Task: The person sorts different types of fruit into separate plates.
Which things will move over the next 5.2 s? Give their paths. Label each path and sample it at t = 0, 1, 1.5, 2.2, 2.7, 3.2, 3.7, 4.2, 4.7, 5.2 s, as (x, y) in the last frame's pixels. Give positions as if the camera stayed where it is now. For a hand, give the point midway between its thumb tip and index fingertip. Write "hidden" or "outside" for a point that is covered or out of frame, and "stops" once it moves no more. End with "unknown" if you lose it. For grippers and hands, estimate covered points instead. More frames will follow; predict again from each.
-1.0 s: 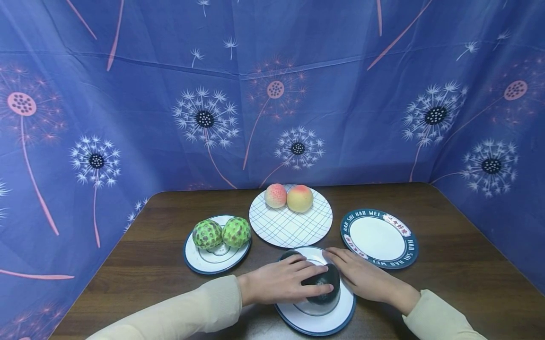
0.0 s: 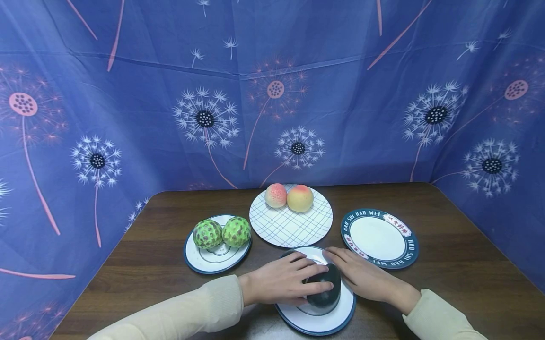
left hand: (325, 300) (329, 295) (325, 248) (304, 204) (302, 200) (303, 201) (305, 201) (306, 201) (311, 202) (310, 204)
right hand: (334, 266) (335, 264) (343, 254) (374, 235) (400, 229) (410, 233) (413, 236) stops

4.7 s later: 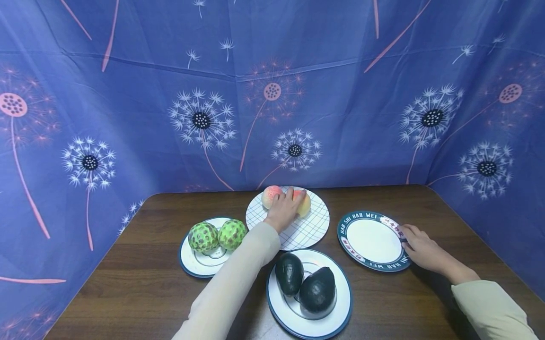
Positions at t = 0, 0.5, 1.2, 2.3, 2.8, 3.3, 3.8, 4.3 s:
yellow peach with red blush: (299, 203) (299, 204) (300, 205) (340, 214) (358, 221) (363, 226) stops
left hand: (307, 204) (307, 206) (308, 207) (350, 216) (369, 224) (372, 230) stops

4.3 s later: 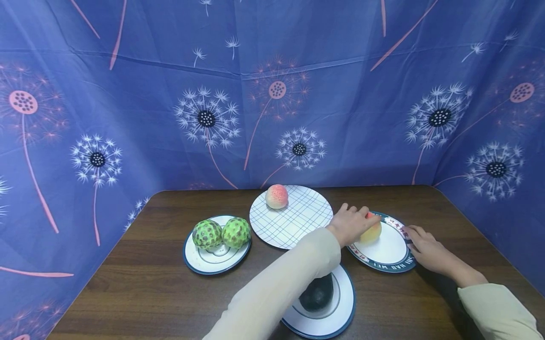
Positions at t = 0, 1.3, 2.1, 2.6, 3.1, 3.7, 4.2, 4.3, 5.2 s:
left hand: (378, 233) (376, 229) (347, 210) (313, 200) (293, 198) (289, 194) stops

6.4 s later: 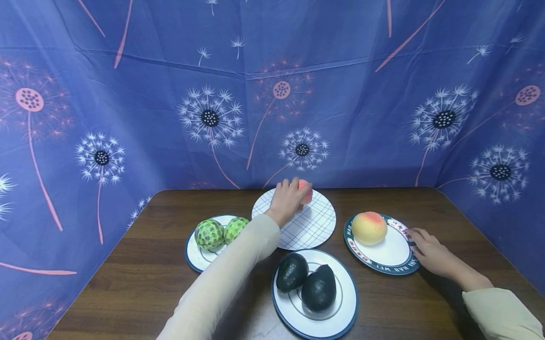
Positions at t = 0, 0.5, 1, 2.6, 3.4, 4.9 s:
pink peach: (301, 193) (324, 196) (352, 203) (409, 251) (398, 253) (394, 252)
left hand: (313, 197) (337, 200) (365, 210) (422, 261) (403, 265) (397, 239)

